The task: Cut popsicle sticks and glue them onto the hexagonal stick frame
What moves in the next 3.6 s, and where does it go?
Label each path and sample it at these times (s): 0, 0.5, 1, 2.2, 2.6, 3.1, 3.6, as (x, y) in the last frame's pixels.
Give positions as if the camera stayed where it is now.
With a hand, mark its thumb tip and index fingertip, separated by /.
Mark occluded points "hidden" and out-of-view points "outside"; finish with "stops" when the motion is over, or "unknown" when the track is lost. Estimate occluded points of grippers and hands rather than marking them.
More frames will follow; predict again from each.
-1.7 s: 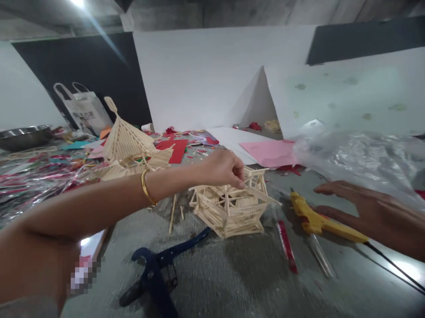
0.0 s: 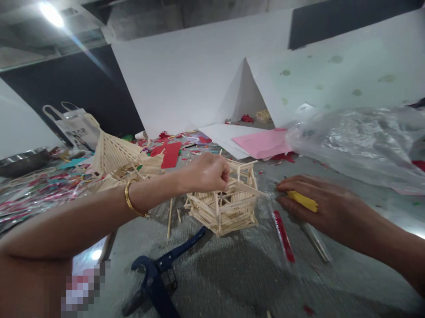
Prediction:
left hand: (224, 186)/(226, 189) (223, 187)/(224, 188) (222, 186)/(224, 187) (223, 185)/(225, 186) (222, 186)/(224, 187) (224, 179)/(226, 180) (224, 180)/(223, 182)
right hand: (282, 200)/(277, 192) (274, 202)/(267, 190) (265, 207)/(257, 191) (263, 208)/(252, 191) (284, 203)/(274, 182) (315, 214)/(302, 206) (310, 215)/(300, 208)

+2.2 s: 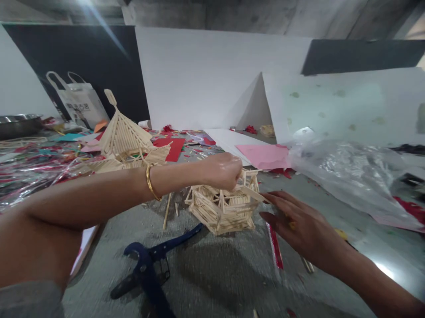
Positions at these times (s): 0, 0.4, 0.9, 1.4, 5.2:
left hand: (230, 186)/(231, 188) (229, 187)/(229, 188) (233, 180)/(233, 182) (233, 182)/(230, 183) (230, 178)/(226, 189)
right hand: (264, 215)/(256, 197) (285, 212)/(276, 192) (306, 228)/(294, 219) (303, 228)/(293, 221) unknown

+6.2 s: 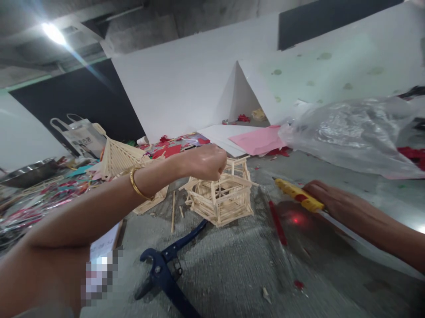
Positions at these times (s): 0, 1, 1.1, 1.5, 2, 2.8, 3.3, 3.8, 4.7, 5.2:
yellow hot glue gun: (301, 196) (297, 195) (294, 201) (295, 210) (300, 219) stops
left hand: (211, 172)/(210, 180) (219, 176)/(223, 181) (220, 177)/(223, 182) (220, 178)/(224, 182) (221, 177)/(224, 182) (221, 174)/(221, 180) (222, 177)/(221, 179) (223, 178)/(223, 181) (205, 169)/(200, 182) (143, 260)/(150, 269)
right hand: (310, 202)/(305, 203) (307, 200)/(303, 200) (302, 204)/(303, 206) (301, 204)/(286, 189) (254, 186)/(244, 180) (252, 187)/(245, 184) (253, 188)/(244, 183) (251, 189)/(241, 183) (254, 189)/(247, 175) (228, 192)/(218, 179)

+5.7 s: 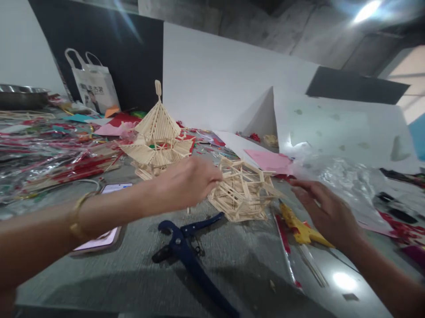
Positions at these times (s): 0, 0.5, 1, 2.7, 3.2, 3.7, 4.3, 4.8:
yellow hot glue gun: (303, 231) (303, 231) (303, 231) (303, 231) (308, 234) (314, 237) stops
thin wooden stick: (189, 209) (189, 209) (189, 209) (189, 209) (189, 209) (189, 196) (207, 191) (260, 165)
left hand: (213, 181)/(215, 189) (255, 181)/(254, 184) (255, 181)/(251, 184) (252, 167)/(249, 167) (189, 191)/(186, 190) (188, 193)/(184, 198) (210, 192)/(201, 193) (253, 167)/(250, 168)
right hand: (297, 190)/(288, 185) (272, 213)/(267, 202) (268, 215)/(262, 206) (302, 222)/(294, 206) unknown

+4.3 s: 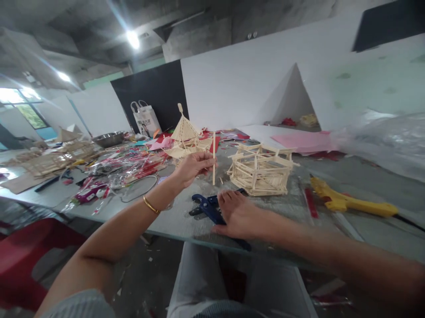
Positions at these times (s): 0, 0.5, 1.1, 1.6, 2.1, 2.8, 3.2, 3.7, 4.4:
blue cutting pliers: (212, 210) (210, 211) (219, 228) (218, 228) (219, 228) (230, 217) (382, 120) (275, 132) (243, 207)
thin wooden stick: (214, 159) (255, 137) (300, 147) (300, 149) (297, 150) (296, 137) (299, 143) (221, 167) (175, 184)
left hand: (218, 162)/(215, 165) (252, 142)/(251, 143) (281, 149)/(284, 154) (277, 152)/(280, 158) (276, 153)/(277, 158) (281, 144)/(285, 147) (286, 152)/(286, 146) (230, 167)/(230, 173) (187, 189)/(188, 190)
right hand: (214, 229)/(220, 204) (225, 221)/(222, 210) (238, 240)/(231, 224) (235, 242)/(231, 222) (236, 240)/(231, 223) (255, 227)/(246, 215) (327, 129)/(330, 135) (241, 143)/(250, 146) (234, 215)/(239, 224)

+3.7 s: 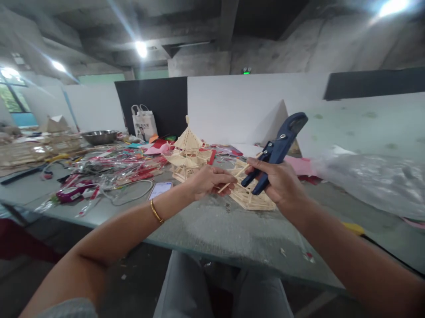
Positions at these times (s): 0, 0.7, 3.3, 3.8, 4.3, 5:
blue cutting pliers: (276, 154) (241, 218) (223, 209) (223, 211) (218, 210) (211, 209)
thin wooden stick: (234, 178) (191, 189) (201, 196) (200, 198) (194, 184) (256, 163)
left hand: (236, 179)/(235, 184) (189, 196)/(190, 198) (195, 198)/(196, 200) (197, 199)/(197, 202) (195, 185)/(194, 191) (258, 164)/(253, 168)
right hand: (247, 159)/(254, 163) (234, 225)/(238, 234) (210, 208)/(222, 218) (208, 203)/(220, 219) unknown

